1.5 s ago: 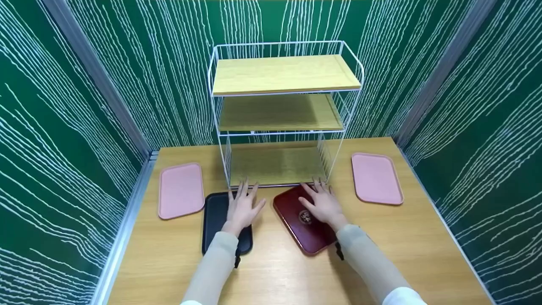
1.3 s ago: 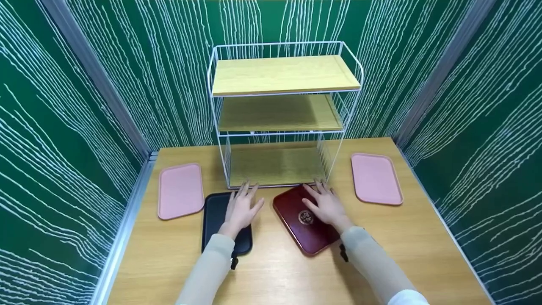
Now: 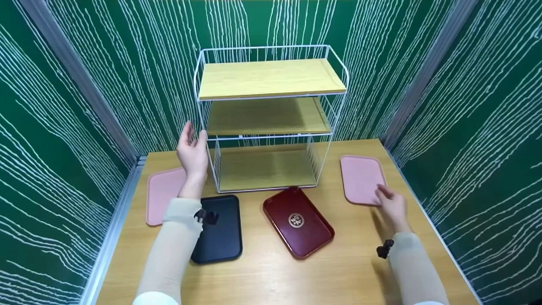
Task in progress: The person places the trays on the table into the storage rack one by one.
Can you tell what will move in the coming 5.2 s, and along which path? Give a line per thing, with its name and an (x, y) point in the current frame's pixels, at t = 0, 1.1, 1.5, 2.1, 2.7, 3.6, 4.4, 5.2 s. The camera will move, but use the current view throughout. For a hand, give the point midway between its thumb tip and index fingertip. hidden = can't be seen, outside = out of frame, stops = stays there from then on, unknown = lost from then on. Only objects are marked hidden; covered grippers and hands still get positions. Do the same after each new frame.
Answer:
pink rectangular tray: (363, 180) (363, 180) (363, 180) (366, 180) (366, 180) (362, 179) (363, 170) (371, 140)
left hand: (208, 125) (216, 117) (217, 120) stops
right hand: (388, 185) (404, 199) (401, 198) (400, 196) (401, 197) (393, 194) (394, 189) (401, 164)

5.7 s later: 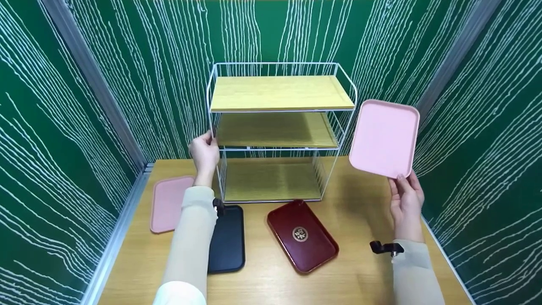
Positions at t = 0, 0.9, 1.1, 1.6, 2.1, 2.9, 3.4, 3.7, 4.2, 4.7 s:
pink rectangular tray: (384, 139) (392, 111) (397, 107) (385, 99) (344, 95) (309, 89) (303, 90) (298, 93) (293, 100) (292, 99)
right hand: (414, 167) (420, 146) (425, 143) (418, 135) (385, 127) (353, 116) (348, 113) (343, 113) (338, 112) (337, 111)

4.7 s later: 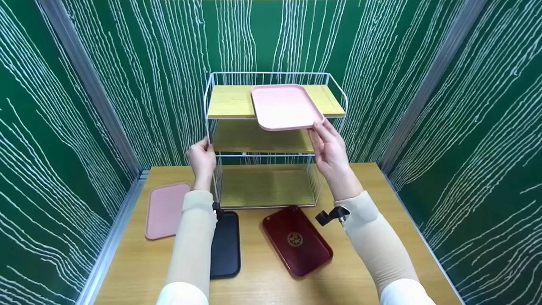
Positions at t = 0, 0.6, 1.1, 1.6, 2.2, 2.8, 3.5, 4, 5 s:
right hand: (328, 118) (323, 120) (319, 118) (315, 114) (315, 114) (319, 120) (320, 147) (319, 173) (326, 206)

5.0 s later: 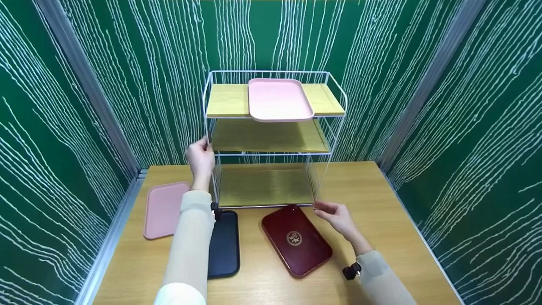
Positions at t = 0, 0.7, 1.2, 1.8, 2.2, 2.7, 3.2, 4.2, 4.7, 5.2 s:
dark red tray with gold emblem: (295, 239) (295, 239) (295, 239) (294, 238) (295, 239) (295, 239) (295, 238) (292, 231) (291, 223) (290, 218)
right hand: (325, 205) (335, 230) (336, 241) (335, 243) (335, 243) (336, 244) (336, 240) (335, 235) (333, 228) (333, 225)

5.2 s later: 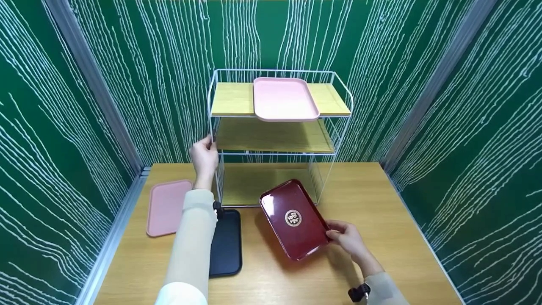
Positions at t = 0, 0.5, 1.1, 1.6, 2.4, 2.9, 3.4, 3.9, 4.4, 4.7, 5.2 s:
dark red tray with gold emblem: (294, 219) (292, 215) (289, 211) (288, 206) (286, 195) (285, 180) (283, 163) (284, 150) (283, 144) stops
right hand: (336, 226) (334, 222) (332, 219) (331, 214) (330, 202) (329, 192) (324, 181) (321, 170) (318, 161) (314, 165) (314, 166)

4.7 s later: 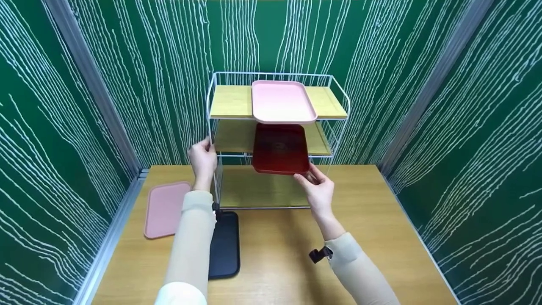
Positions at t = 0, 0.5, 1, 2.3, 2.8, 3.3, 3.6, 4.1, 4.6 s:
dark red tray with gold emblem: (280, 147) (281, 146) (279, 144) (277, 137) stops
right hand: (311, 167) (312, 167) (309, 164) (306, 153) (307, 151) (316, 153) (333, 151) (355, 146) (348, 142)

